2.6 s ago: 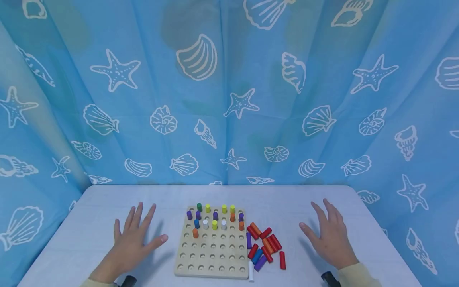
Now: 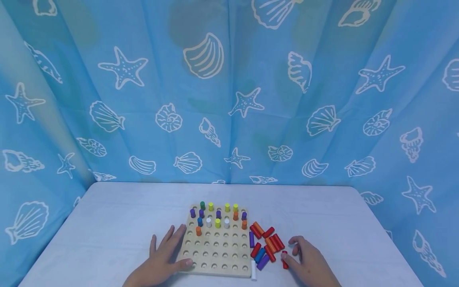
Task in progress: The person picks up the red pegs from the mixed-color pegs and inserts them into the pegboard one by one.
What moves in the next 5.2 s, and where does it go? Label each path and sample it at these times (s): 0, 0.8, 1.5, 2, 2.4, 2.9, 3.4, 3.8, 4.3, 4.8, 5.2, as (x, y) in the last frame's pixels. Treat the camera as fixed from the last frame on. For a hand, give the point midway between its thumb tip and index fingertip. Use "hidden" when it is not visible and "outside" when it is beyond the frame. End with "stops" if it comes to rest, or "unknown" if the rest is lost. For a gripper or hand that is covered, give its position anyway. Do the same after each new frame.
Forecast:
red wooden peg: (285, 260) (285, 258) (288, 257) (290, 254) (288, 251) (281, 247) (273, 243) (266, 242) (257, 240) (246, 239) (238, 239)
right hand: (285, 245) (283, 251) (287, 250) (288, 244) (286, 241) (281, 237) (272, 234) (265, 234) (258, 232) (248, 232) (240, 231)

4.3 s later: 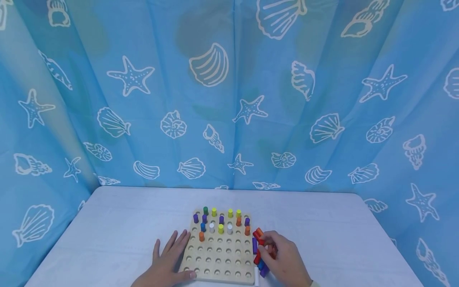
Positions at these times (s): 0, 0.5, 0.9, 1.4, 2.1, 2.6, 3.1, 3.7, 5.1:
red wooden peg: (260, 246) (249, 245) (240, 245) (229, 244) (216, 244) (209, 243) (202, 243) (197, 244) (192, 245)
right hand: (260, 238) (251, 238) (243, 237) (232, 237) (220, 236) (212, 235) (207, 236) (202, 237) (196, 240)

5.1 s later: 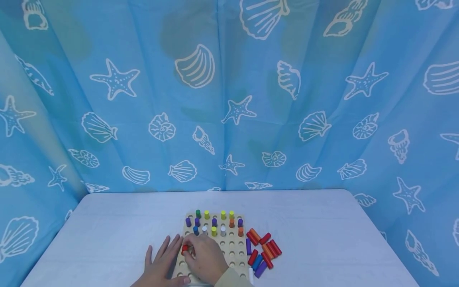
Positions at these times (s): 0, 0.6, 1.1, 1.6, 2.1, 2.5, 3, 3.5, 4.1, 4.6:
right hand: (189, 244) (187, 243) (193, 240) (205, 234) (227, 227) (238, 221) (248, 215) (257, 214) (263, 217) (266, 224)

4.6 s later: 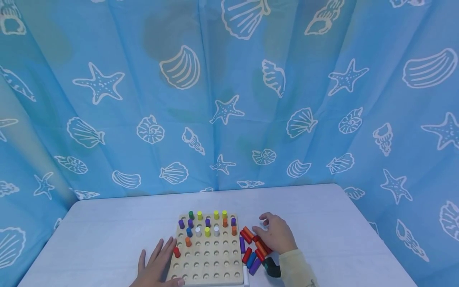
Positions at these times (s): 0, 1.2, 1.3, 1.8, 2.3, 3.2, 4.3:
red wooden peg: (257, 238) (260, 233) (260, 232) (262, 229) (263, 227) (259, 226) (245, 225)
right hand: (259, 222) (261, 230) (261, 230) (262, 228) (262, 229) (261, 223) (246, 221)

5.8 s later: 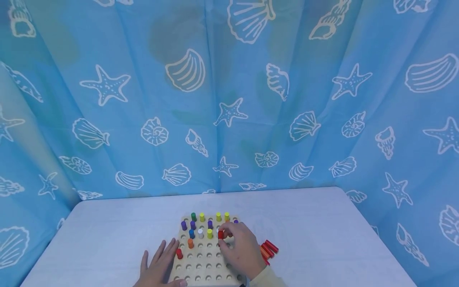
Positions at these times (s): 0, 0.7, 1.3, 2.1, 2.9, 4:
red wooden peg: (221, 235) (210, 239) (201, 243) (196, 250) (192, 251) (190, 252)
right hand: (222, 231) (212, 235) (204, 238) (198, 245) (195, 245) (192, 247)

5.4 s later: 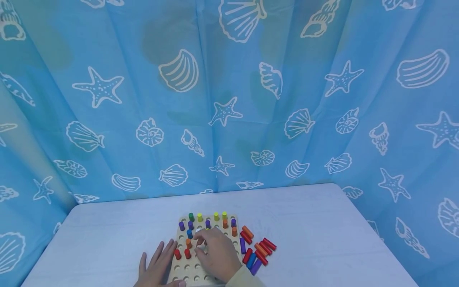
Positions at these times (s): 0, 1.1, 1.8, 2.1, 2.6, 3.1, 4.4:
right hand: (199, 240) (223, 226) (237, 221) (240, 221) (243, 222) (245, 227) (246, 233)

